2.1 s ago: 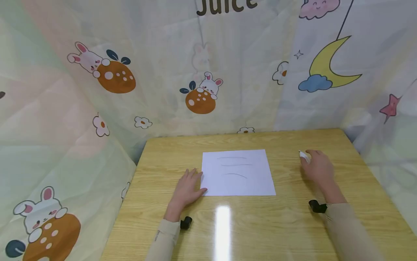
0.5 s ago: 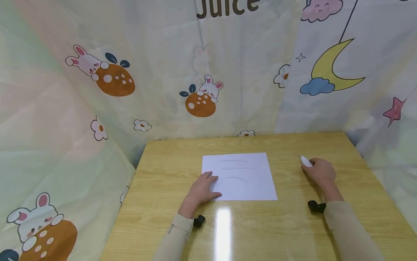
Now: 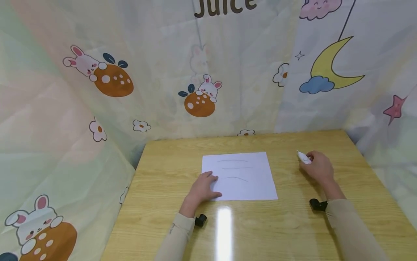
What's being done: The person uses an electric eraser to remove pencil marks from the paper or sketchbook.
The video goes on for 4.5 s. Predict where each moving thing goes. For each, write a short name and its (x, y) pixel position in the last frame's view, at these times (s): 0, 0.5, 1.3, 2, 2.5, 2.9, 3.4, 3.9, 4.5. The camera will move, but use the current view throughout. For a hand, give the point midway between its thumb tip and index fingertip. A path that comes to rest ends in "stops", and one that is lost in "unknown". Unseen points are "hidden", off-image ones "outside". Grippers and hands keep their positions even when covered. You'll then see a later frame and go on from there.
white electric eraser: (304, 158) (298, 157) (288, 154) (271, 156) (265, 157) (262, 159) (259, 160) stops
right hand: (306, 160) (297, 159) (287, 155) (270, 157) (264, 158) (261, 160) (259, 161) stops

